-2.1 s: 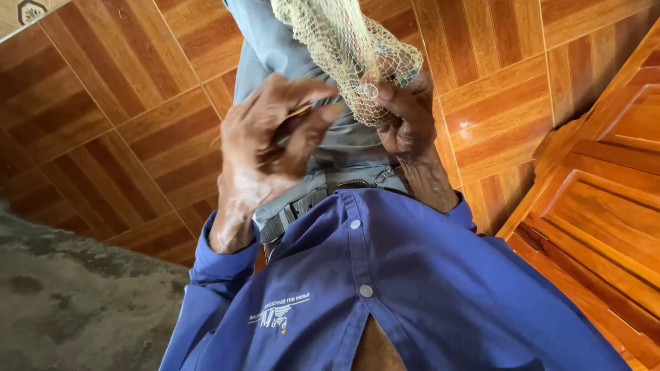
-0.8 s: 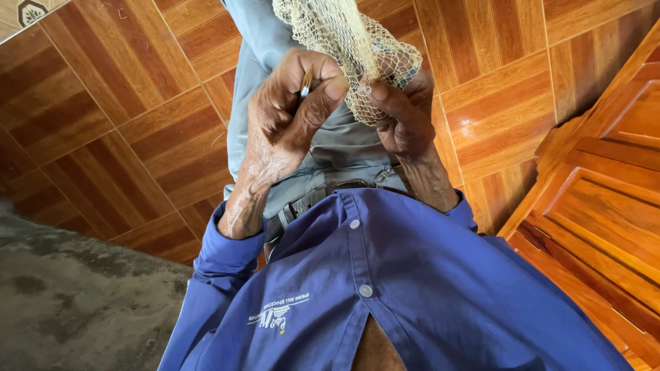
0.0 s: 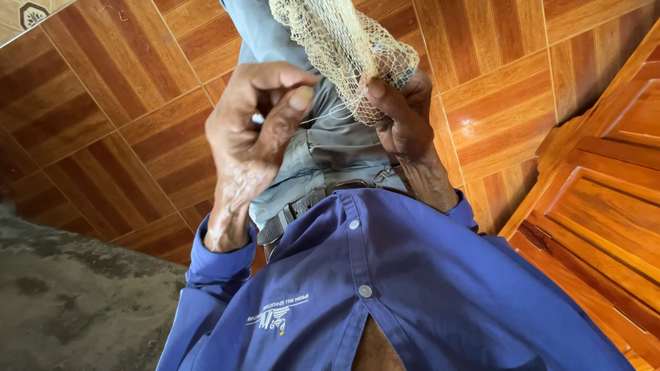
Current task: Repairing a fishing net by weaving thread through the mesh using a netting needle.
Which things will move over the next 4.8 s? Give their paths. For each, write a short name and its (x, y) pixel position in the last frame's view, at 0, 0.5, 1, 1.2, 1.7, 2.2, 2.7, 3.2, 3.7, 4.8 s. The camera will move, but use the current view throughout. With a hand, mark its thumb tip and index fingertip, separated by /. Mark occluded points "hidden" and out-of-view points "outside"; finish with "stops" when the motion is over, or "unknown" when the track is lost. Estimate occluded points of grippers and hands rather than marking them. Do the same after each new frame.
wooden netting needle with white thread: (258, 118) (259, 133) (243, 157) (234, 163) (196, 192) (145, 216) (96, 220) (163, 184) (224, 139) (308, 132)
left hand: (303, 94)/(304, 79) (309, 135)/(300, 103) (302, 141)/(295, 140) (298, 146)/(286, 147) (260, 166)/(257, 166) (184, 195)/(214, 176) (194, 169)/(189, 159) (227, 167)/(161, 142) (252, 119)/(255, 114) (311, 99)/(328, 103)
right hand: (372, 89)/(408, 99) (370, 88)/(405, 99) (370, 92)/(407, 104) (368, 90)/(406, 104) (372, 86)/(408, 103) (374, 83)/(409, 97) (370, 82)/(397, 108) (365, 84)/(383, 114) (376, 105)/(376, 89) (363, 88)/(391, 129)

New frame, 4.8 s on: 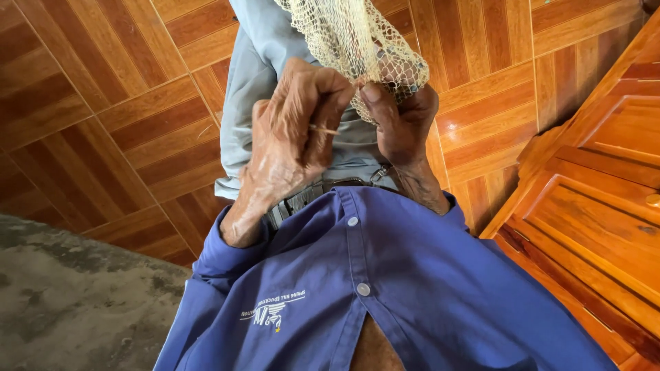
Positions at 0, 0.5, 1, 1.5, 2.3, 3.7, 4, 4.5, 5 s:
wooden netting needle with white thread: (318, 128) (306, 131) (280, 141) (262, 107) (286, 131) (243, 130) (287, 127) (280, 134) (271, 132)
left hand: (323, 93)/(340, 99) (361, 124)/(342, 91) (329, 124)/(327, 125) (312, 87)/(315, 89) (340, 99)/(340, 95) (296, 96)/(292, 82) (345, 117)/(345, 101) (337, 120)/(341, 118) (329, 121)/(339, 122)
right hand: (370, 86)/(394, 129) (370, 81)/(395, 126) (366, 93)/(405, 122) (364, 94)/(413, 117) (363, 93)/(367, 92) (366, 91)/(396, 131) (367, 92)/(392, 130) (360, 96)/(367, 110) (361, 97)/(376, 115)

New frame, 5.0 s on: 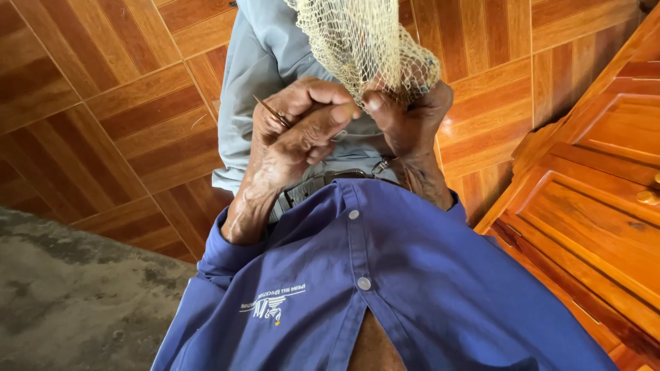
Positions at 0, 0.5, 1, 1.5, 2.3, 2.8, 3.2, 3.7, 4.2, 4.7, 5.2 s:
cream mesh fishing net: (369, 46) (363, 33) (364, 28) (358, 34) (356, 43) (358, 41) (360, 46) (362, 46) (353, 47) (357, 48) (375, 33)
wooden netting needle with white thread: (280, 120) (268, 129) (251, 143) (279, 128) (274, 121) (296, 105) (304, 94) (312, 89) (325, 98) (330, 109) (390, 112)
left hand: (341, 109)/(350, 110) (318, 122)/(332, 115) (267, 106)/(290, 91) (282, 119)/(304, 118) (274, 133)/(278, 115) (245, 119)/(292, 104) (254, 123)/(308, 95) (236, 116)/(318, 91) (304, 84)/(323, 92) (302, 85)/(324, 100) (357, 78)/(392, 91)
right hand: (370, 87)/(383, 106) (384, 91)/(413, 104) (390, 99)/(395, 69) (389, 98)/(388, 75) (389, 78)/(380, 71) (391, 81)/(384, 77) (389, 85)/(394, 112) (388, 87)/(366, 75) (387, 90)/(401, 103) stops

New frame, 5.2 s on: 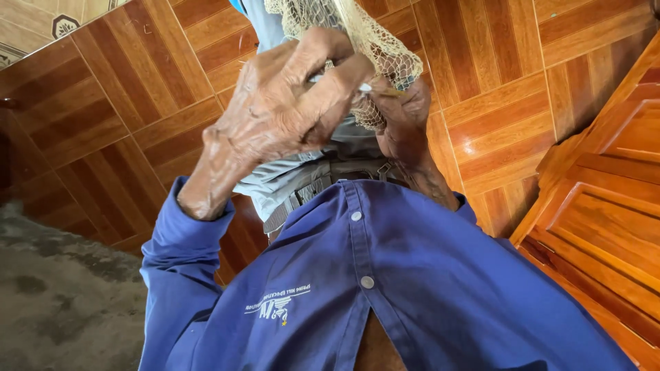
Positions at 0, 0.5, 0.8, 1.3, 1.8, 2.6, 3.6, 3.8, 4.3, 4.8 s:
cream mesh fishing net: (366, 43) (350, 31) (352, 30) (354, 30) (340, 29) (337, 28) (332, 23) (340, 29) (345, 36) (338, 39)
wooden netting needle with white thread: (363, 88) (378, 83) (379, 99) (339, 112) (350, 120) (323, 106) (353, 83) (327, 84) (302, 100) (328, 127)
left hand: (335, 62)/(360, 67) (365, 83)/(382, 63) (408, 110)/(374, 80) (354, 148)/(342, 133) (370, 145)/(337, 135) (305, 119)/(337, 90) (304, 145)/(364, 71) (295, 162)/(238, 158) (264, 153)/(301, 100) (334, 162)/(340, 143)
right hand: (380, 93)/(399, 100) (370, 99)/(395, 103) (386, 83)/(415, 100) (368, 71)/(402, 104) (368, 70)/(385, 101) (360, 77)/(370, 68) (352, 84)/(349, 88) (347, 89)/(377, 129) (362, 89)/(401, 105) (361, 74)/(404, 100)

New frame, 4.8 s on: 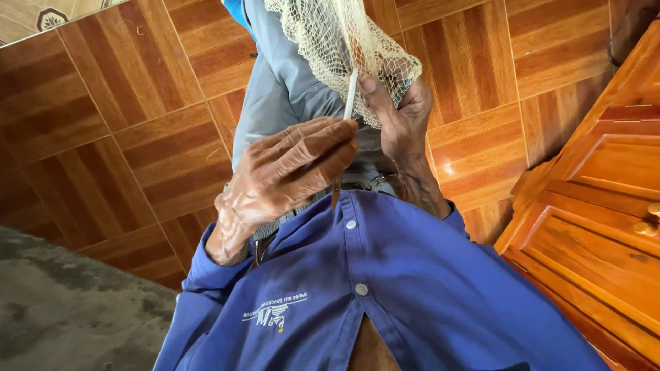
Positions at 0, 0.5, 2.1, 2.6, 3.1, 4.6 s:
wooden netting needle with white thread: (345, 129) (300, 101) (358, 174) (371, 197) (377, 208) (505, 209)
left hand: (348, 163)/(357, 145) (314, 116)/(325, 98) (351, 187)/(362, 170) (361, 205)/(376, 189) (368, 216)/(384, 204) (492, 210)/(509, 208)
right hand: (370, 86)/(408, 113) (360, 82)/(378, 82) (378, 117)/(390, 93) (395, 93)/(407, 102) (379, 107)/(395, 98) (349, 102)/(379, 95)

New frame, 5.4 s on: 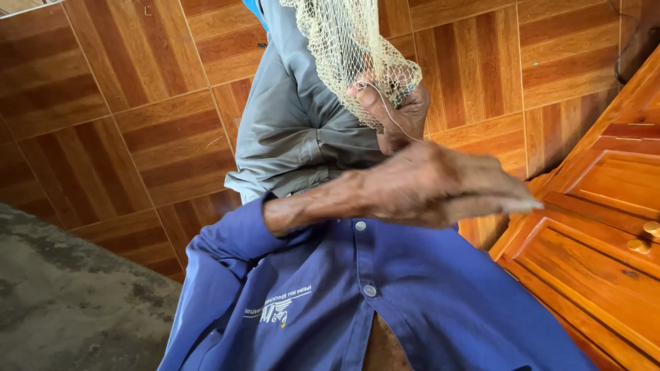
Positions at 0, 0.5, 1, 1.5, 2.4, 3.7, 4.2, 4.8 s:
cream mesh fishing net: (359, 52) (358, 48) (353, 59) (356, 62) (352, 65) stops
wooden netting needle with white thread: (538, 206) (338, 81) (320, 99) (321, 86) (324, 89) (324, 86) (330, 87) (330, 84)
left hand: (501, 213)/(533, 199) (300, 121)/(340, 70) (290, 93)/(315, 86) (304, 81)/(317, 74) (319, 94)/(323, 76) (317, 90)/(325, 75) stops
right hand: (359, 98)/(374, 101) (364, 99)/(401, 112) (371, 104)/(389, 109) (369, 99)/(398, 112) (366, 97)/(367, 105) (364, 109)/(373, 103) (358, 115)/(401, 117) (367, 99)/(396, 119)

